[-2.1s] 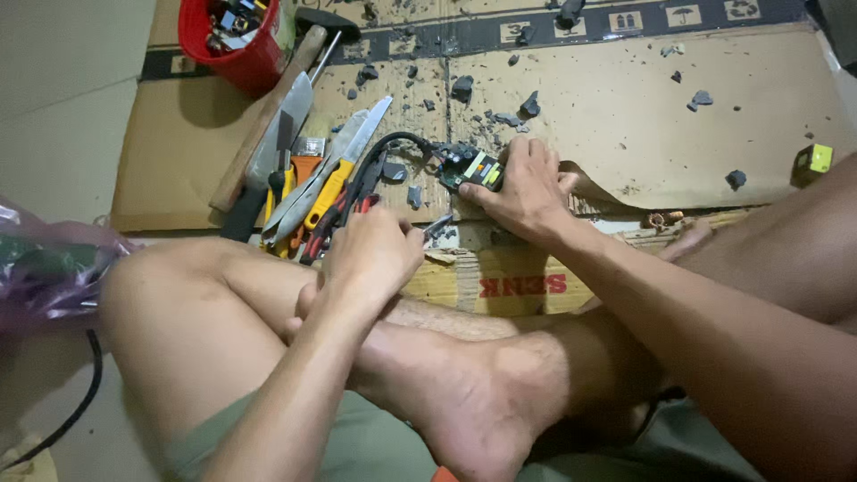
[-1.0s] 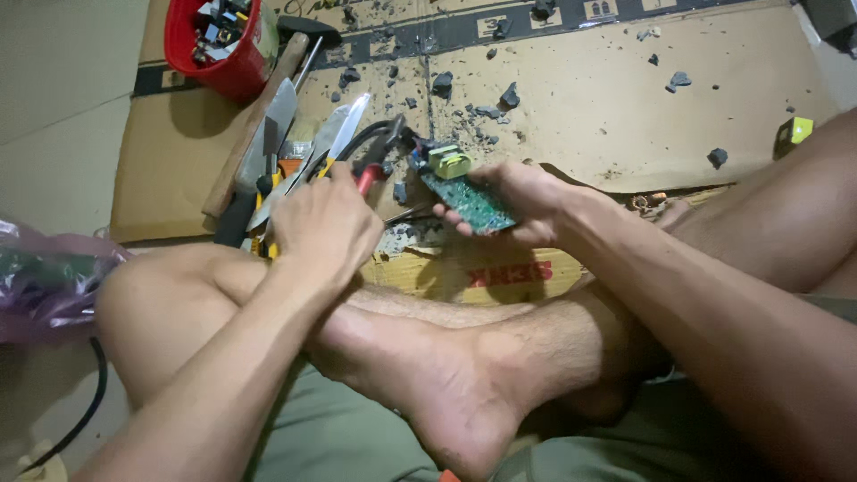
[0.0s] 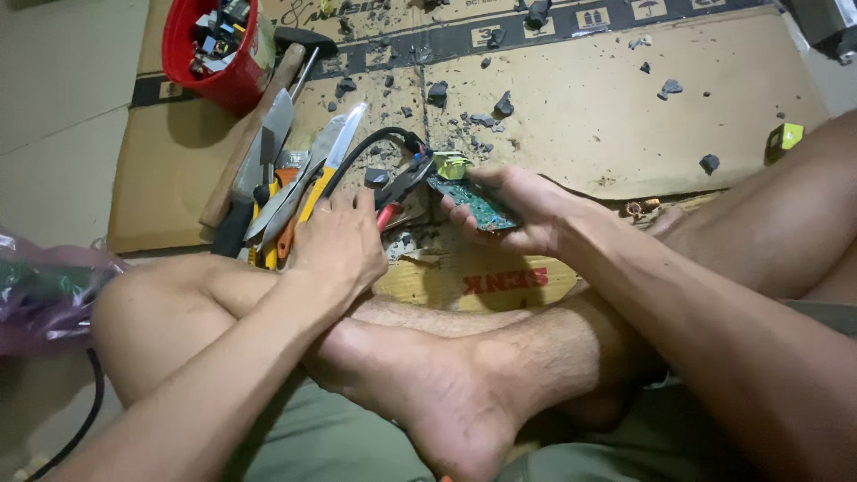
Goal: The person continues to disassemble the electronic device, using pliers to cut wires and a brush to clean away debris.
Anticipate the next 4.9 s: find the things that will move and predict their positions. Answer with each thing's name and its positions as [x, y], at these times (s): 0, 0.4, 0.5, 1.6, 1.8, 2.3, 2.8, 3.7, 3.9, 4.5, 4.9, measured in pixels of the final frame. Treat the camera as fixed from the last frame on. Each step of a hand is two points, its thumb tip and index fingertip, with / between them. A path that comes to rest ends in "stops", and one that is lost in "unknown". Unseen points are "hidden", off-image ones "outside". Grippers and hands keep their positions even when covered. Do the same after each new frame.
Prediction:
green circuit board with black cable: [466, 190] [469, 189] [470, 188] [465, 203] [440, 175] [448, 208] [455, 187] [464, 170] [463, 171] [479, 172] [482, 171]
red and black pliers: [396, 191] [405, 212] [405, 208] [398, 211] [383, 200] [358, 210] [382, 193] [341, 185] stops
left hand: [366, 231]/[360, 215] [407, 232]/[416, 234] [410, 232]/[420, 232] [413, 237]/[418, 232] [400, 221]/[401, 218] [359, 225]/[366, 222] [400, 228]/[397, 227] [399, 225]/[393, 210] [387, 246]/[388, 237] [404, 254]/[394, 223] [397, 233]/[403, 230]
right hand: [466, 171]/[449, 194] [469, 167]/[453, 195] [470, 165]/[451, 193] [487, 164]/[483, 155] [441, 181]/[434, 189] outside [463, 214]/[488, 185] [476, 194]/[490, 160] [476, 191]/[486, 160] [468, 183]/[492, 156] [467, 177]/[491, 162]

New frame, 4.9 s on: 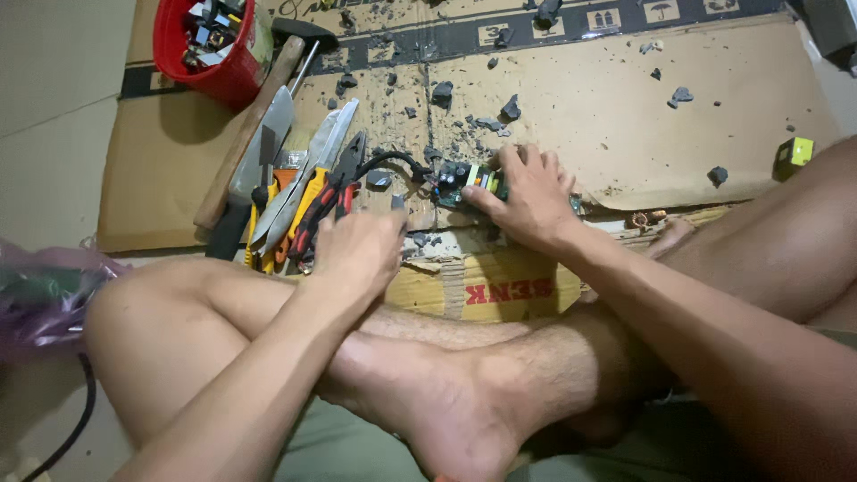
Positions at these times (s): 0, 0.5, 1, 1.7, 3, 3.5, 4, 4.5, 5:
left hand: [395, 245]/[400, 240] [449, 183]/[446, 205] [455, 191]/[452, 202] [456, 162]/[452, 178] [462, 176]/[455, 179] [472, 164]/[463, 172] [460, 205]/[454, 194] [469, 152]/[460, 162] [464, 197]/[464, 190]

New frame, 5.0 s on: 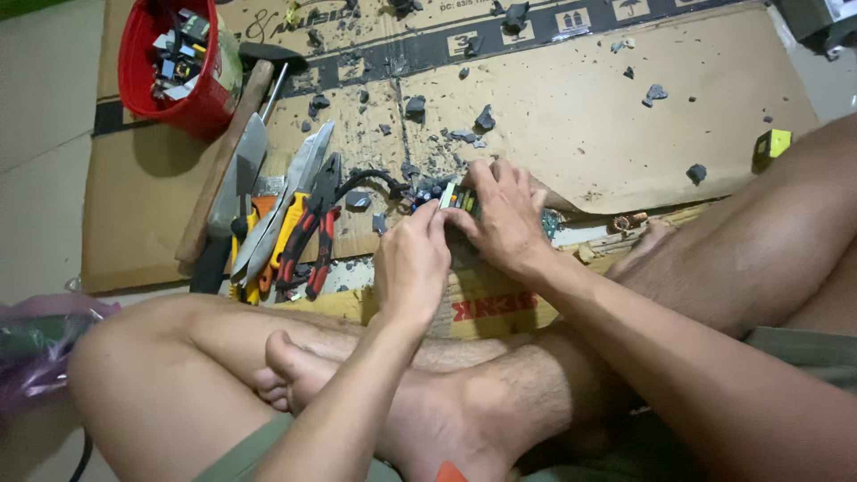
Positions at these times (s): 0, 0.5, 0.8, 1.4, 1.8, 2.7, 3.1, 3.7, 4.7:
green circuit board with black cable: [459, 198] [471, 225] [469, 227] [455, 211] [449, 206] [455, 203] [448, 201] [453, 204] [451, 227]
screwdriver with amber handle: hidden hidden hidden hidden [416, 215] hidden hidden [393, 220] [403, 255]
left hand: [436, 218]/[438, 208] [433, 216]/[443, 210] [432, 226]/[442, 220] [413, 237]/[425, 225] [408, 220]/[420, 220] [432, 201]/[424, 200] [426, 247]/[429, 237] [397, 247]/[402, 235] [394, 267]/[401, 274]
right hand: [450, 214]/[469, 191] [430, 188]/[431, 181] [432, 180]/[435, 183] [440, 223]/[467, 214] [443, 210]/[468, 199] [446, 216]/[473, 200] [440, 209]/[477, 202] [443, 217]/[474, 196] [434, 242]/[471, 220]

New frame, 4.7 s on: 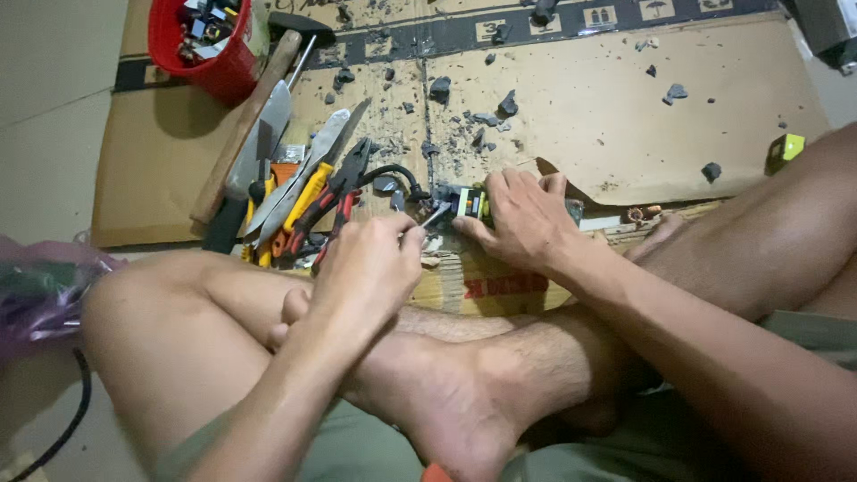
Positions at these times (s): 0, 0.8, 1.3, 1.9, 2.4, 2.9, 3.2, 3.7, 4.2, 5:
green circuit board with black cable: [471, 204] [485, 224] [481, 217] [473, 201] [473, 201] [468, 206] [451, 212] [462, 223] [495, 226] [488, 211]
screwdriver with amber handle: [426, 222] [426, 203] [432, 204] [436, 207] [420, 199] [405, 192] [397, 188] [412, 199] [413, 194] hidden
left hand: [417, 231]/[421, 242] [416, 221]/[415, 227] [414, 232]/[430, 222] [423, 232]/[441, 214] [445, 226]/[436, 219] [428, 200]/[432, 210] [428, 209]/[418, 220] [442, 204]/[435, 228] [435, 216]/[432, 221] [463, 213]/[453, 214]
right hand: [454, 216]/[491, 199] [446, 192]/[457, 191] [449, 188]/[451, 188] [456, 218]/[479, 191] [459, 214]/[479, 190] [448, 201]/[479, 185] [447, 203]/[450, 196] [453, 191]/[457, 200] [475, 129]/[475, 152] [471, 225]/[490, 201]

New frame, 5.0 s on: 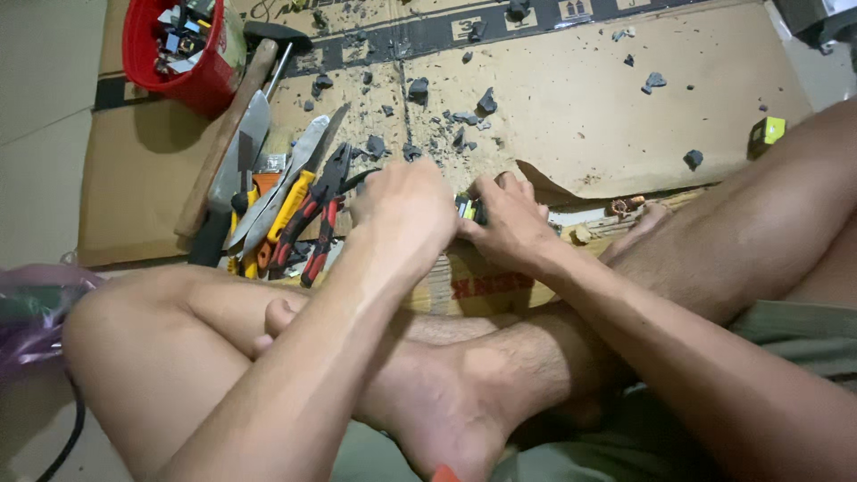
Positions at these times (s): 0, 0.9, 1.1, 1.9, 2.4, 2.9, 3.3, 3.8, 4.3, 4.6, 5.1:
green circuit board with black cable: [470, 210] [451, 209] [449, 205] [456, 207] [457, 207] [453, 207] [451, 208] [454, 208] [474, 211] [451, 207] [456, 207]
left hand: [439, 214]/[430, 216] [432, 235]/[441, 235] [421, 236]/[418, 215] [434, 226]/[428, 231] [413, 227]/[415, 223] [398, 227]/[401, 216] [397, 226]/[407, 221] [400, 218]/[411, 217] [450, 208]/[444, 207] [419, 211]/[424, 217] [417, 201]/[416, 207]

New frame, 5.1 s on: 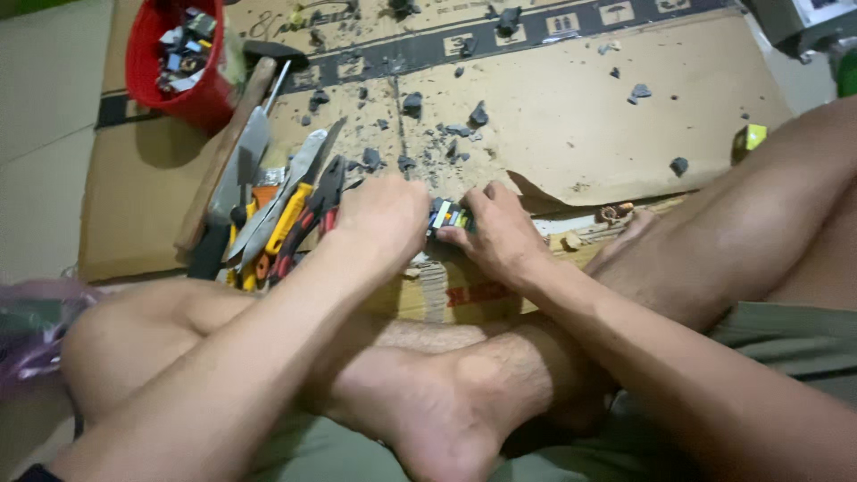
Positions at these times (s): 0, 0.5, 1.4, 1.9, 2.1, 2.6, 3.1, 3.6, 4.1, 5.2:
green circuit board with black cable: [450, 217] [447, 220] [452, 222] [454, 208] [453, 205] [454, 202] [451, 203] [452, 196] stops
screwdriver with amber handle: hidden [409, 206] [410, 227] [416, 228] [424, 222] [424, 215] [433, 220] [398, 231] [413, 224] [272, 212]
left hand: [412, 211]/[411, 218] [401, 216]/[408, 210] [399, 238]/[409, 230] [410, 239]/[420, 231] [412, 236]/[429, 230] [418, 234]/[435, 240] [414, 232]/[428, 228] [388, 243]/[391, 241] [427, 258]/[413, 259] [263, 145]/[280, 157]
right hand: [440, 234]/[464, 206] [439, 245]/[463, 200] [465, 251]/[480, 215] [486, 227]/[488, 200] [470, 231]/[485, 204] [448, 215]/[485, 206] [449, 221]/[485, 208] [451, 200]/[484, 210] [455, 198]/[491, 199] [458, 205]/[487, 200]

